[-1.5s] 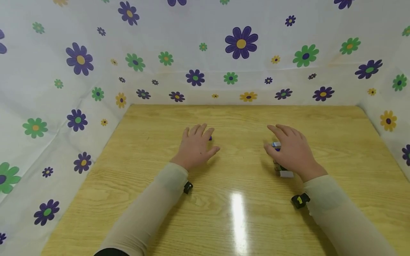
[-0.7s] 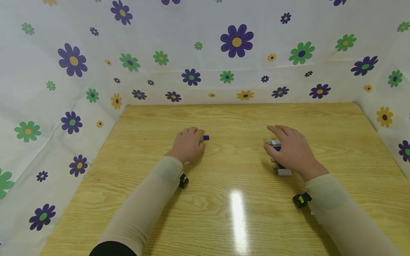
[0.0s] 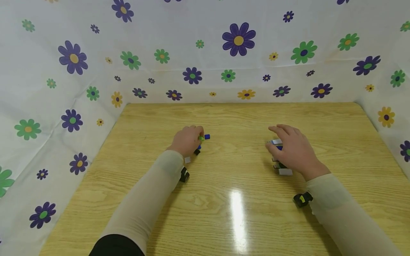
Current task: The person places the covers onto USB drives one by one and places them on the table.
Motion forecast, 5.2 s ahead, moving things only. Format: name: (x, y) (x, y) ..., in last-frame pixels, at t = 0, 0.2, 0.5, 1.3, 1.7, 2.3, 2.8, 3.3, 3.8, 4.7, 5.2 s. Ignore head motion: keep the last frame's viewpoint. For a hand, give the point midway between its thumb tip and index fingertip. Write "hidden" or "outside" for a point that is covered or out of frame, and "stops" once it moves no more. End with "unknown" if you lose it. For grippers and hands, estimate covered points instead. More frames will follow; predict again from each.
green USB cap: (201, 139) (202, 138) (205, 139) (214, 141) (216, 143) (225, 146) (230, 145) (233, 146) (232, 148) (229, 144) (232, 142)
green USB drive: hidden hidden hidden (278, 153) (279, 153) (269, 144) (244, 146) (240, 147) (238, 149) (237, 145) (238, 142)
left hand: (197, 139) (196, 138) (197, 135) (209, 141) (211, 141) (218, 143) (223, 144) (226, 145) (226, 147) (223, 143) (220, 141)
right hand: (258, 135) (258, 135) (261, 137) (270, 151) (272, 152) (261, 144) (239, 143) (234, 144) (232, 146) (229, 146) (232, 142)

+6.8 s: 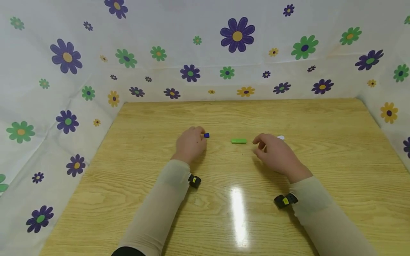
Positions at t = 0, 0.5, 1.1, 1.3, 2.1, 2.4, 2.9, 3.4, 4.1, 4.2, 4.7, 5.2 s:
dark blue USB cap: (207, 135) (210, 137) (214, 138) (216, 138) (222, 142) (223, 144) (225, 143) (226, 144) (230, 145) (231, 146) (234, 149) (235, 148)
dark blue USB drive: hidden hidden hidden hidden (277, 145) (277, 145) (278, 145) (273, 143) (242, 145) stops
left hand: (198, 135) (203, 138) (208, 135) (210, 134) (216, 141) (218, 143) (220, 143) (220, 142) (224, 143) (224, 144) (228, 148) (227, 147)
right hand: (244, 146) (247, 144) (256, 140) (259, 139) (267, 144) (267, 144) (267, 145) (265, 143) (237, 143) (236, 144) (234, 147) (235, 147)

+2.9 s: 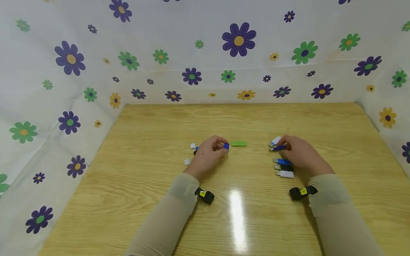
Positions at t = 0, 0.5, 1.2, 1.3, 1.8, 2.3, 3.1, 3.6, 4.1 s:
dark blue USB cap: (226, 146) (226, 146) (231, 148) (232, 148) (234, 151) (235, 150) stops
dark blue USB drive: (279, 148) (273, 146) (243, 148) (242, 149) (241, 151) (243, 150) stops
left hand: (220, 145) (220, 145) (224, 146) (225, 146) (228, 150) (228, 149) (216, 141) (208, 134) (191, 135)
right hand: (267, 148) (265, 146) (238, 145) (237, 147) (235, 150) (235, 150) (236, 147) (237, 145) (246, 144)

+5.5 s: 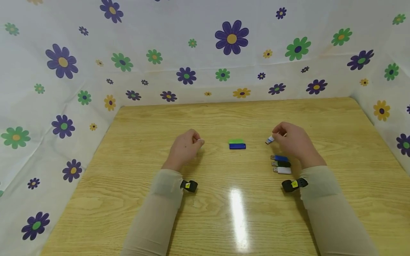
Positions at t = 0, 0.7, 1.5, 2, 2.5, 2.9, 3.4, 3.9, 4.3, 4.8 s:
white USB cap: hidden (223, 145) (228, 149) (229, 148) (230, 149) stops
white USB drive: (271, 139) (272, 139) (273, 144) (256, 139) (243, 147) (241, 149) stops
left hand: (196, 140) (215, 144) (222, 149) (222, 147) (223, 147) (224, 148) (225, 150) (223, 148) (221, 147) (212, 141)
right hand: (262, 134) (263, 138) (263, 145) (246, 140) (235, 145) stops

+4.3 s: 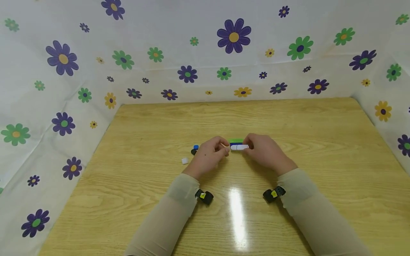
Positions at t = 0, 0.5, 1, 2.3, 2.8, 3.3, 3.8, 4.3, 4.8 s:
light blue USB cap: (196, 147) (196, 147) (196, 147) hidden (215, 143) (218, 145) (219, 144) (223, 145) (229, 148)
light blue USB drive: (281, 158) (281, 158) (281, 158) (281, 158) (281, 158) (281, 158) (278, 154) (267, 141) (250, 148)
left hand: (222, 146) (213, 140) (193, 136) (199, 141) (210, 141) (213, 144) (214, 144) (217, 145) (222, 146)
right hand: (235, 147) (235, 147) (237, 143) (246, 136) (256, 141) (268, 152) (269, 153) (259, 143) (244, 145)

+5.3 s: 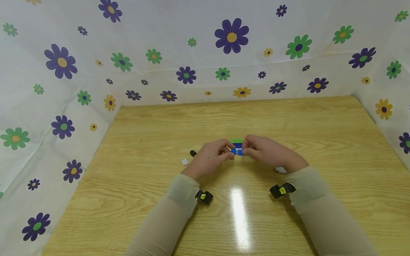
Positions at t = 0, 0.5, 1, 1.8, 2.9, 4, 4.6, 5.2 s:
black USB cap: (193, 153) (193, 153) (193, 153) hidden (193, 152) (216, 145) (223, 150) (225, 152)
black USB drive: (284, 164) (284, 164) (284, 164) (284, 164) (284, 164) (284, 164) (281, 163) (269, 152)
left hand: (226, 150) (228, 152) (226, 151) (210, 141) (189, 152) (211, 145) (217, 149) (219, 151)
right hand: (234, 150) (233, 151) (233, 151) (235, 153) (237, 149) (262, 150) (273, 161) (261, 152)

